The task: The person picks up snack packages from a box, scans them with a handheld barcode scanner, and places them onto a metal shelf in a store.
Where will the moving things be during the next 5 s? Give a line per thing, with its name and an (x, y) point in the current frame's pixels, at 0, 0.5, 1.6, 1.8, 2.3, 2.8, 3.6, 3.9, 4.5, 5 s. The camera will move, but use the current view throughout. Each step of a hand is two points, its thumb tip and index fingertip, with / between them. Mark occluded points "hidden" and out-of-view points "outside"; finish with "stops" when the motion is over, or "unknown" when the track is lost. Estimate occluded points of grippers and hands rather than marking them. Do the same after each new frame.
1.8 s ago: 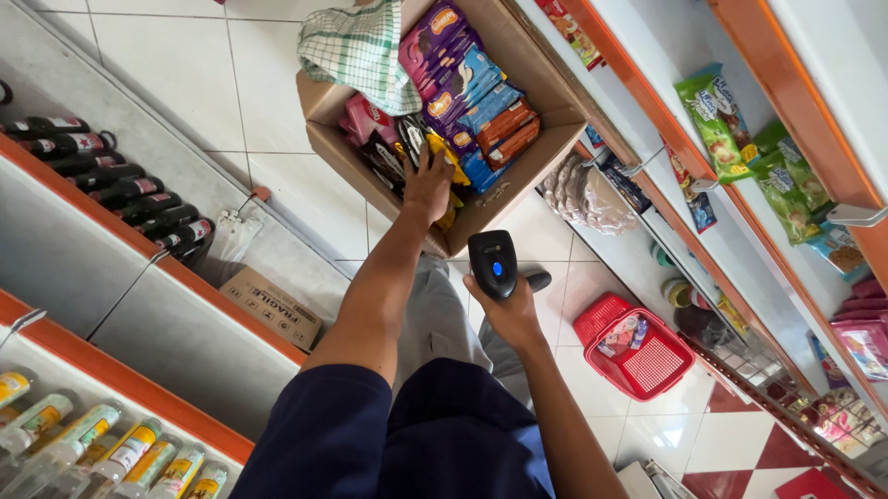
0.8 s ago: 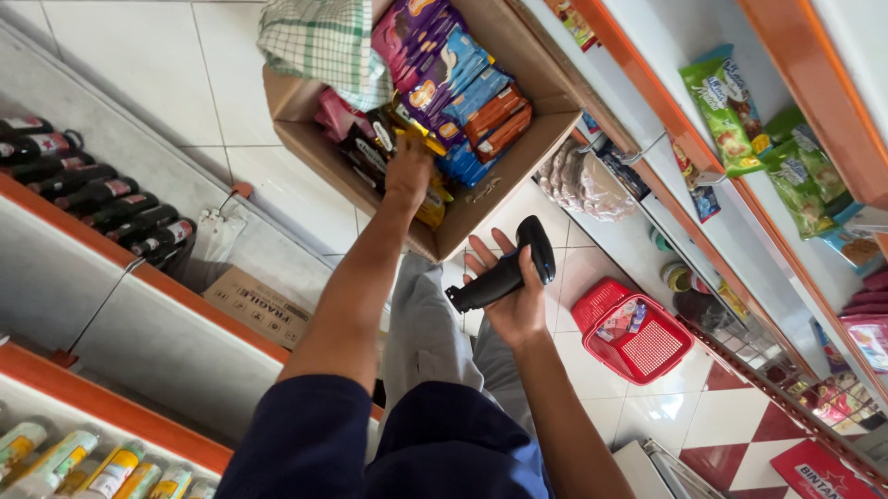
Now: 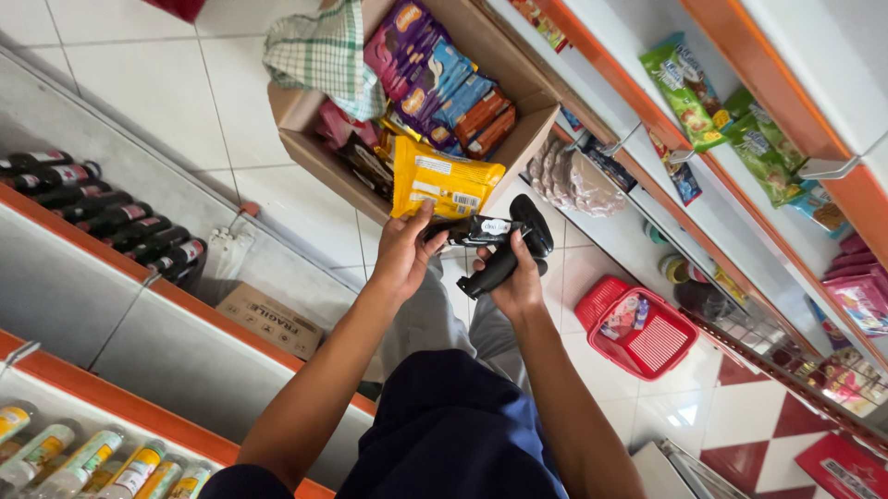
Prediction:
black handheld barcode scanner: (522, 240) (559, 278) (518, 254) (553, 272) (659, 336) (699, 373) (623, 376) (670, 397) (803, 454) outside
yellow Chocolatos wafer pack: (441, 182) (418, 197) (405, 234) (468, 241) (592, 265) (626, 300) (604, 250) (618, 308) (717, 412) outside
black Chocolatos wafer pack: (475, 230) (525, 249) (445, 302) stops
left hand: (426, 205)/(435, 199) (386, 196)/(398, 183) (391, 221)/(398, 225) (460, 232)/(459, 227) (581, 278)/(574, 245) (608, 337)/(613, 303) (605, 306)/(608, 276) (621, 331)/(633, 301) (758, 427)/(784, 372) outside
right hand: (524, 231)/(503, 226) (567, 261)/(539, 257) (494, 253)/(495, 247) (522, 274)/(528, 264) (616, 325)/(625, 319) (660, 357)/(672, 352) (587, 379)/(584, 374) (644, 390)/(638, 368) (748, 446)/(788, 414) outside

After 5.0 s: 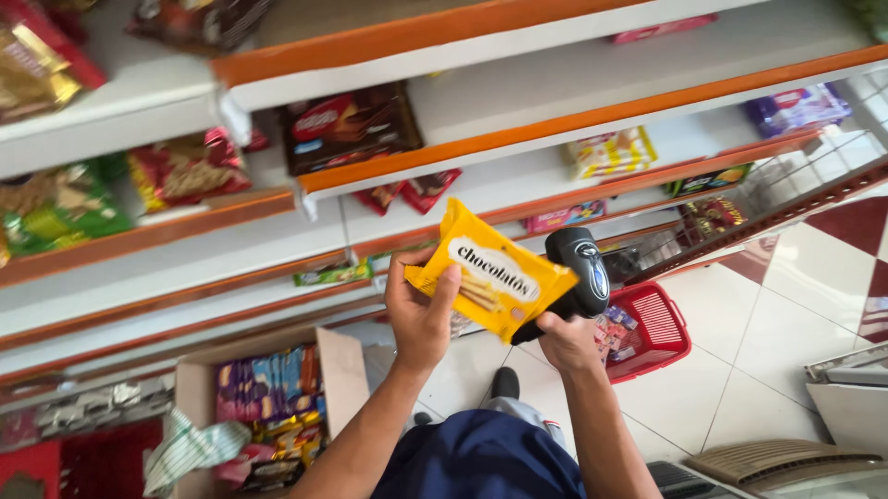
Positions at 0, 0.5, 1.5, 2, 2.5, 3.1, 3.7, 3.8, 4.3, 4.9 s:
black handheld barcode scanner: (576, 274) (835, 155) outside (885, 25) (855, 31) (848, 41) (659, 170) (571, 215) (407, 362) (383, 393)
yellow Chocolatos wafer pack: (491, 273) (685, 114) (687, 42) (689, 25) outside (698, 1) outside outside hidden hidden
black Chocolatos wafer pack: (307, 459) (307, 459) (307, 459) (307, 459) (307, 459) (307, 459) (307, 459) (307, 459) (307, 459) (338, 418)
left hand: (455, 273)/(441, 257) (673, 157)/(651, 92) (756, 54)/(732, 58) (755, 43)/outside (753, 72)/(781, 17) (741, 92)/(754, 38) (593, 190)/(600, 173) (520, 232)/(522, 223) (388, 425)/(373, 421) (377, 422)/(343, 389)
right hand: (545, 318)/(545, 261) (753, 149)/(795, 135) (809, 40)/(819, 45) (820, 33)/(843, 24) (802, 45)/(817, 38) (790, 55)/(853, 16) (601, 170)/(616, 142) (523, 222)/(524, 199) (409, 384)/(411, 366) (383, 419)/(392, 401)

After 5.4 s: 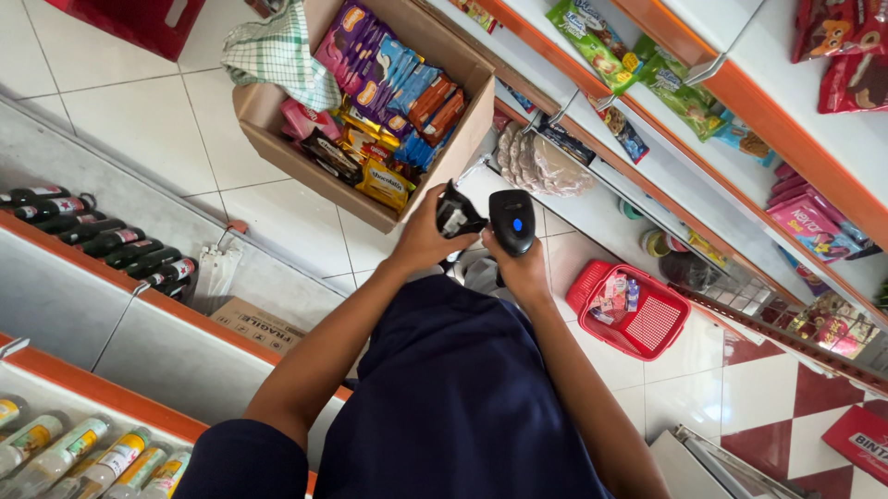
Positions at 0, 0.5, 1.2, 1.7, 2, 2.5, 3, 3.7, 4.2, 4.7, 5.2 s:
black handheld barcode scanner: (512, 222) (571, 208) (567, 203) (515, 224) (497, 236) (556, 239) (651, 266) outside outside outside outside
black Chocolatos wafer pack: (458, 216) (508, 207) (497, 191) (489, 160) (503, 169) (547, 201) (684, 256) outside outside outside outside
left hand: (477, 239)/(447, 182) (493, 190)/(488, 173) (476, 191)/(478, 195) (459, 184)/(463, 182) (470, 191)/(475, 187) (501, 208)/(504, 177) (556, 243)/(569, 195) (876, 303)/(870, 222) outside outside outside
right hand: (485, 237)/(488, 235) (531, 212)/(543, 203) (530, 205)/(546, 195) (488, 232)/(487, 228) (470, 250)/(464, 250) (533, 239)/(524, 224) (600, 260)/(635, 227) outside outside outside outside

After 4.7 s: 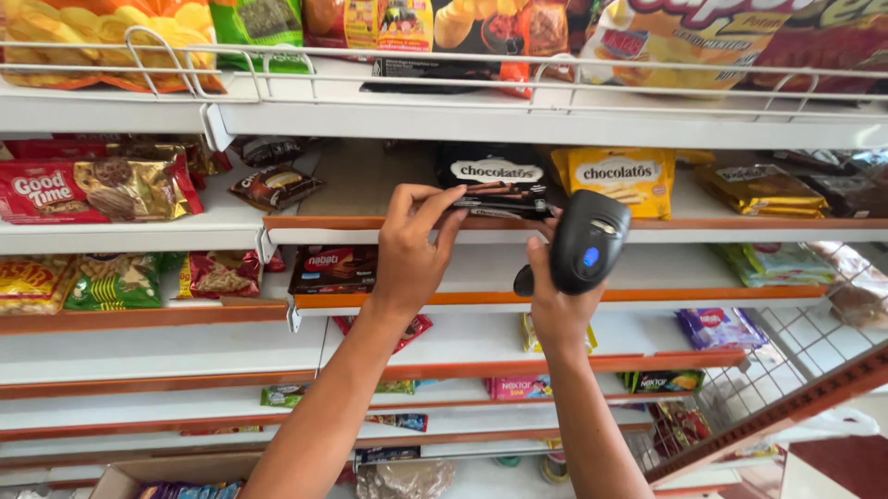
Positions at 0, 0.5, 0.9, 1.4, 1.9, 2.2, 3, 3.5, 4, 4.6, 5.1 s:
black handheld barcode scanner: (586, 244) (545, 218) (540, 213) (551, 227) (412, 363) (337, 447) outside outside (289, 457) (267, 444) (257, 438)
black Chocolatos wafer pack: (499, 202) (490, 197) (487, 187) (494, 142) stops
black Chocolatos wafer pack: outside outside outside outside outside outside outside outside (193, 471) (184, 457) (172, 459)
left hand: (464, 214)/(462, 189) (451, 206)/(451, 195) (466, 207)/(452, 197) (470, 220)/(457, 195) (371, 381)/(369, 372) (292, 496)/(290, 495) outside outside outside/(220, 467) (234, 472)/(238, 464) (217, 475)/(227, 466)
right hand: (534, 242)/(557, 219) (513, 234)/(535, 214) (508, 229)/(539, 208) (511, 237)/(540, 211) (386, 385)/(387, 366) (325, 478)/(329, 469) outside outside (268, 474)/(282, 465) (241, 470)/(254, 464) (233, 465)/(246, 460)

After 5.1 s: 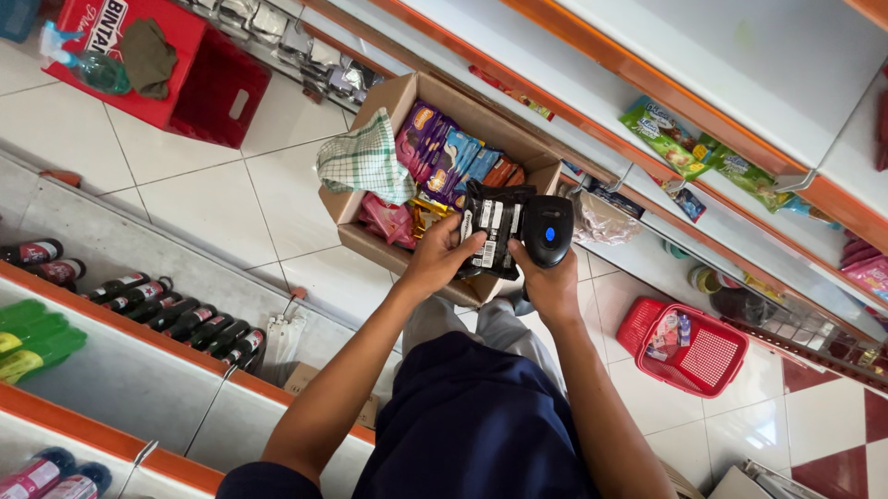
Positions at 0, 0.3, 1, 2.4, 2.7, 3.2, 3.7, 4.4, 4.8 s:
black handheld barcode scanner: (547, 233) (538, 246) (520, 270) outside outside outside outside outside outside
black Chocolatos wafer pack: (493, 230) (457, 185) (479, 187) outside outside outside outside outside outside
left hand: (481, 237)/(484, 226) (458, 207)/(451, 197) (483, 220)/(476, 206) outside outside outside outside outside outside
right hand: (510, 245)/(520, 243) (504, 257)/(508, 249) (488, 289)/(489, 273) outside outside outside outside outside outside

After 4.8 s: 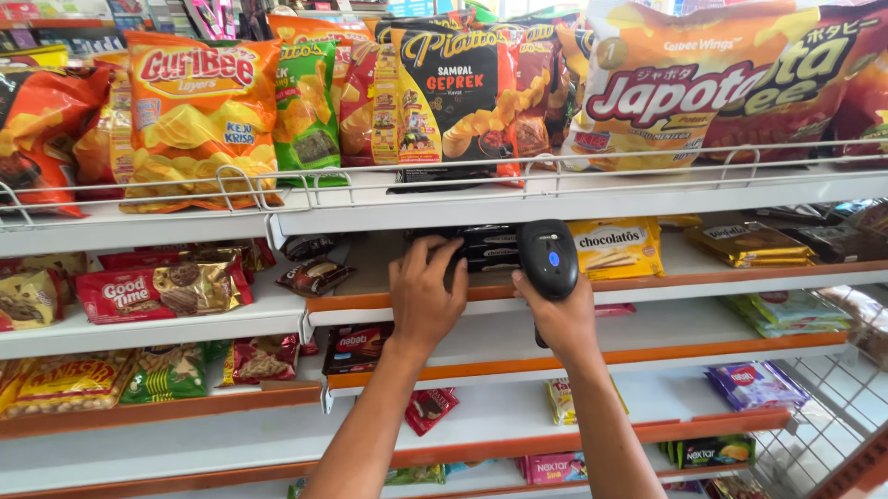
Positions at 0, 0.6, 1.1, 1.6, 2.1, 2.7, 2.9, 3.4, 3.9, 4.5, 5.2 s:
black handheld barcode scanner: (548, 259) (551, 312) (363, 452) outside outside outside outside outside outside outside outside
black Chocolatos wafer pack: (486, 244) (528, 207) hidden hidden hidden hidden hidden hidden hidden hidden hidden
yellow Chocolatos wafer pack: outside outside outside outside outside outside outside outside outside outside (275, 484)
left hand: (461, 261)/(457, 241) (452, 296)/(458, 290) outside outside outside outside outside outside outside outside outside
right hand: (515, 275)/(527, 271) (505, 308)/(518, 296) (343, 476)/(342, 456) outside outside outside outside outside outside outside outside

